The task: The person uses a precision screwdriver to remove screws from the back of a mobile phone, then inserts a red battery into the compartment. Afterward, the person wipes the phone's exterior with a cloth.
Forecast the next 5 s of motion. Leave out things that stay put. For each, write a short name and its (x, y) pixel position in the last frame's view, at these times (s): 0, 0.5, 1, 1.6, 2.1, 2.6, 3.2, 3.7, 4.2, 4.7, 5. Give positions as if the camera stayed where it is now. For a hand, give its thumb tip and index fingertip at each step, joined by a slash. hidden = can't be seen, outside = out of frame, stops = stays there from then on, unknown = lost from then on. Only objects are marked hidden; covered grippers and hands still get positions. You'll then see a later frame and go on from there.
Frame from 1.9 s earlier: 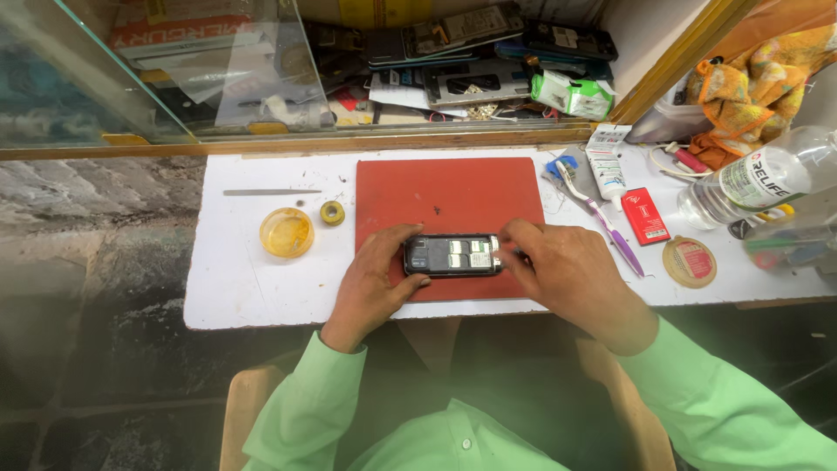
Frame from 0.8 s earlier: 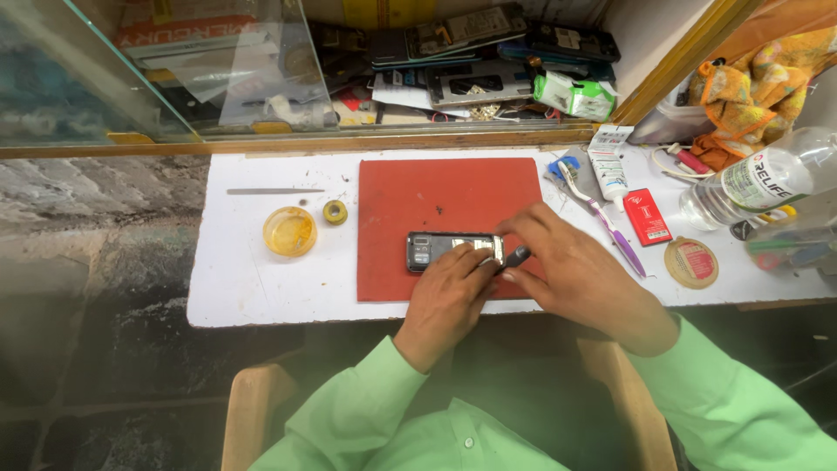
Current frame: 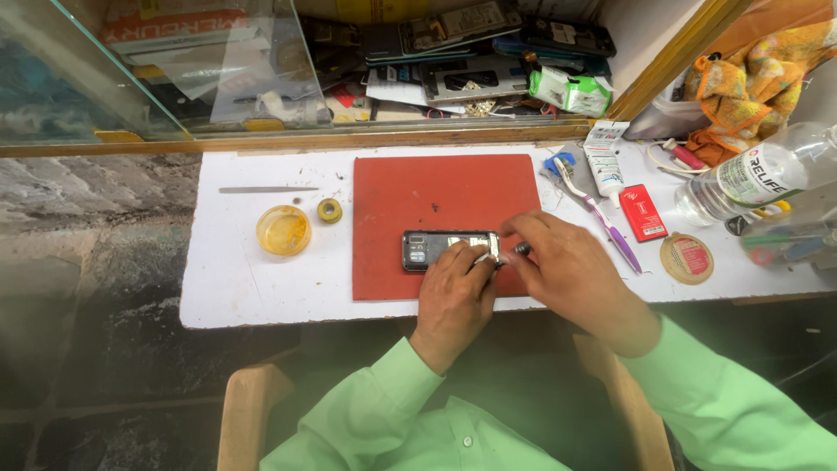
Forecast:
grey precision screwdriver: (513, 254) (511, 252) (509, 252) (511, 248) (505, 253) (508, 254) (504, 253) (600, 270) (605, 278) (597, 269) (553, 271)
tiny black screw: hidden hidden hidden hidden hidden hidden hidden hidden (415, 215) (421, 233) (465, 252)
left hand: (492, 270)/(494, 259) (487, 272)/(493, 261) (501, 274)/(490, 259) (488, 249)/(488, 254) (486, 247)/(485, 254) (487, 248)/(486, 259) (488, 249)/(487, 255) (419, 212)/(405, 214) (414, 214)/(404, 216) (423, 233)/(414, 231) (456, 255)/(442, 250)
right hand: (509, 255)/(506, 233) (502, 247)/(510, 230) (482, 258)/(493, 223) (488, 250)/(497, 215) (508, 255)/(491, 219) (506, 263)/(492, 231) (502, 257)/(491, 237) (595, 277)/(608, 245) (599, 283)/(615, 256) (597, 276)/(616, 259) (552, 281)/(572, 266)

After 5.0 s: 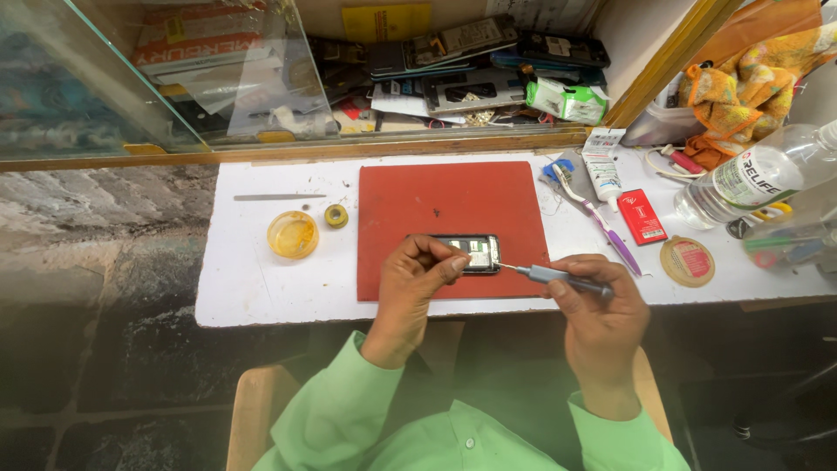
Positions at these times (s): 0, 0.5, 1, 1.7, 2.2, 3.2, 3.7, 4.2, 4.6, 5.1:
grey precision screwdriver: (556, 276) (540, 277) (537, 278) (555, 267) (569, 255) (540, 247) (510, 217) stops
tiny black screw: (468, 258) (478, 261) (477, 260) (499, 249) (517, 241) (514, 241) hidden hidden hidden hidden
left hand: (460, 261)/(446, 256) (465, 260)/(451, 255) (464, 257)/(450, 255) (456, 260)/(438, 235) (431, 286)/(421, 237) (433, 288)/(425, 240) (431, 286)/(422, 235) (501, 235)/(481, 187) (486, 234)/(467, 187) (491, 228)/(458, 183)
right hand: (555, 286)/(574, 270) (539, 288)/(555, 272) (536, 288)/(553, 277) (552, 280)/(574, 263) (565, 265)/(576, 241) (534, 256)/(536, 232) (512, 224)/(497, 200) (471, 225)/(495, 183) (476, 216)/(492, 186) (479, 210)/(496, 184)

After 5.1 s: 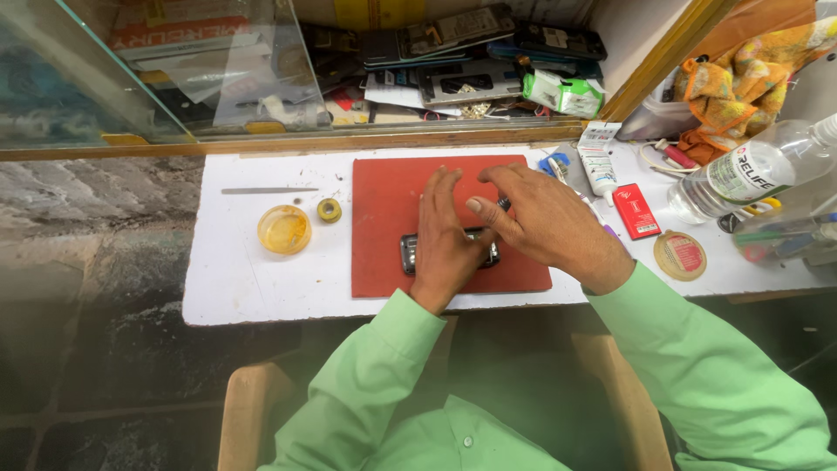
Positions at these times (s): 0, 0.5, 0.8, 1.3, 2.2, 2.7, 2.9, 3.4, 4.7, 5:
grey precision screwdriver: (501, 209) (499, 208) (497, 207) (552, 207) (612, 255) (618, 266) (600, 274) (520, 278) (514, 276) (514, 273)
tiny black screw: hidden hidden hidden (445, 217) (422, 205) (411, 199) (387, 225) (463, 272) (456, 270) (442, 267)
left hand: (485, 222)/(451, 176) (485, 220)/(462, 184) (503, 259)/(489, 192) (523, 251)/(512, 191) (443, 211)/(438, 208) (406, 201)/(400, 201) (387, 225)/(380, 222) (458, 277)/(446, 276) (450, 274)/(437, 276) (454, 274)/(442, 257)
right hand: (474, 204)/(490, 177) (488, 217)/(487, 179) (502, 213)/(499, 190) (549, 216)/(550, 186) (608, 261)/(626, 242) (613, 272)/(631, 255) (600, 280)/(618, 265) (526, 288)/(538, 268) (522, 279)/(531, 258) (525, 280)/(537, 255)

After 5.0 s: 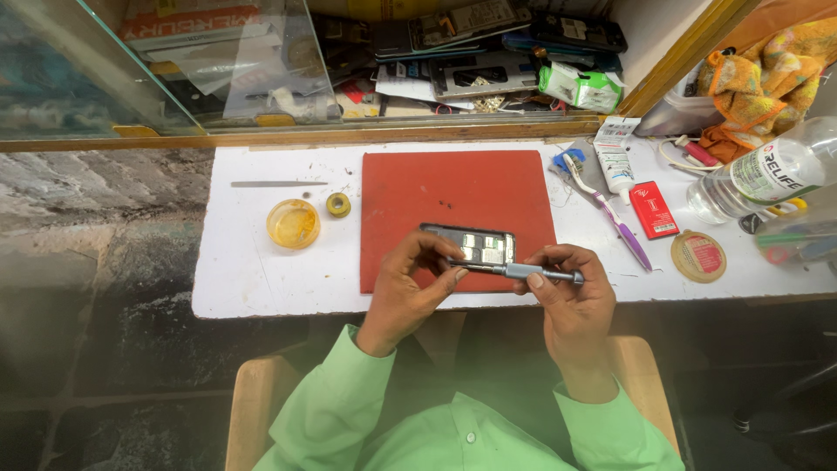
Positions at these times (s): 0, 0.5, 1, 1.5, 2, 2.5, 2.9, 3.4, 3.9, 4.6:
grey precision screwdriver: (524, 271) (523, 265) (466, 277) (448, 271) (441, 261) (434, 251) (434, 253) (432, 256) (432, 256) hidden
left hand: (463, 271)/(451, 253) (433, 272)/(427, 214) (446, 279)/(433, 223) (442, 280)/(433, 222) (437, 279)/(437, 240) (421, 245)/(436, 231) (430, 261)/(434, 248) (432, 275)/(428, 241) (431, 274)/(425, 244) (435, 272)/(423, 246)
right hand: (535, 278)/(549, 253) (523, 276)/(538, 247) (466, 290)/(463, 263) (451, 282)/(444, 261) (424, 271)/(424, 248) (406, 273)/(413, 232) (411, 271)/(417, 229) (442, 274)/(409, 241) (425, 274)/(410, 237) (429, 273)/(399, 236)

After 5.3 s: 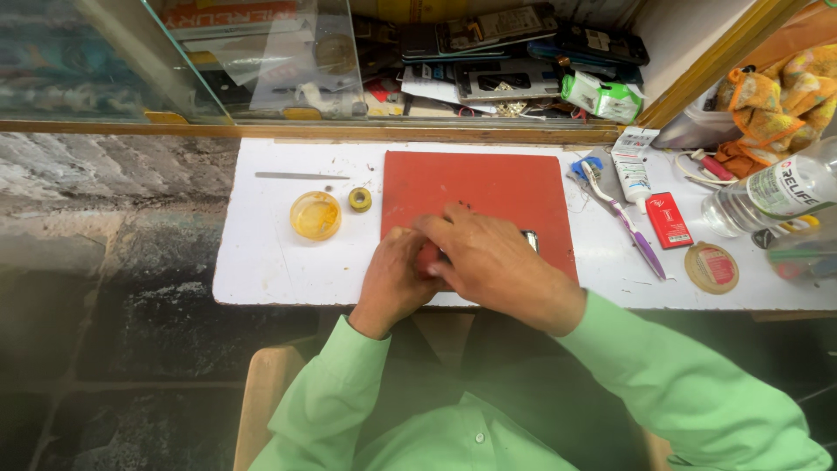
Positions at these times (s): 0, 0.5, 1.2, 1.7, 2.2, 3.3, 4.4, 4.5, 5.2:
grey precision screwdriver: hidden (476, 248) (630, 276) (625, 281) (593, 278) (519, 278) (502, 245) (493, 243) (476, 239)
tiny black screw: hidden hidden hidden (444, 184) (416, 227) (463, 254) hidden hidden hidden
left hand: (449, 274)/(435, 245) (446, 276)/(440, 224) (458, 201)/(446, 196) (442, 187)/(438, 181) (411, 231)/(417, 222) (453, 253)/(443, 246) (456, 278)/(445, 228) stops
right hand: (436, 268)/(425, 232) (465, 252)/(454, 226) (625, 282)/(643, 262) (615, 285)/(633, 267) (592, 284)/(613, 272) (519, 290)/(535, 280) (499, 256)/(507, 229) (494, 256)/(493, 225) (473, 248)/(468, 222)

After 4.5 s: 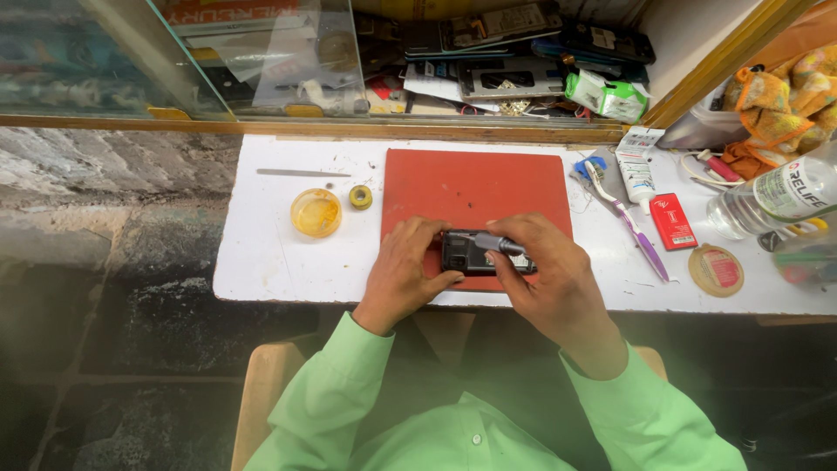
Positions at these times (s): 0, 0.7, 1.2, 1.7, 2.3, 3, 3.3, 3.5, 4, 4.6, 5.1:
grey precision screwdriver: (494, 242) (477, 238) (446, 213) (450, 216) (447, 217) (449, 215) (449, 212) (449, 211) (444, 215) (612, 225) (628, 262)
left hand: (458, 279)/(449, 227) (460, 280)/(451, 229) (460, 281)/(446, 236) (438, 237)/(430, 189) (423, 226)/(404, 169) (452, 281)/(439, 195) (451, 278)/(431, 195) (452, 276)/(432, 195) (451, 276)/(429, 196) (456, 216)/(451, 210) (466, 204)/(452, 202)
right hand: (494, 255)/(494, 225) (474, 248)/(469, 221) (437, 218)/(434, 197) (418, 232)/(428, 196) (415, 225)/(425, 191) (445, 224)/(423, 194) (440, 216)/(444, 199) (441, 218)/(439, 202) (441, 223)/(427, 206) (602, 229)/(622, 211) (619, 267)/(638, 251)

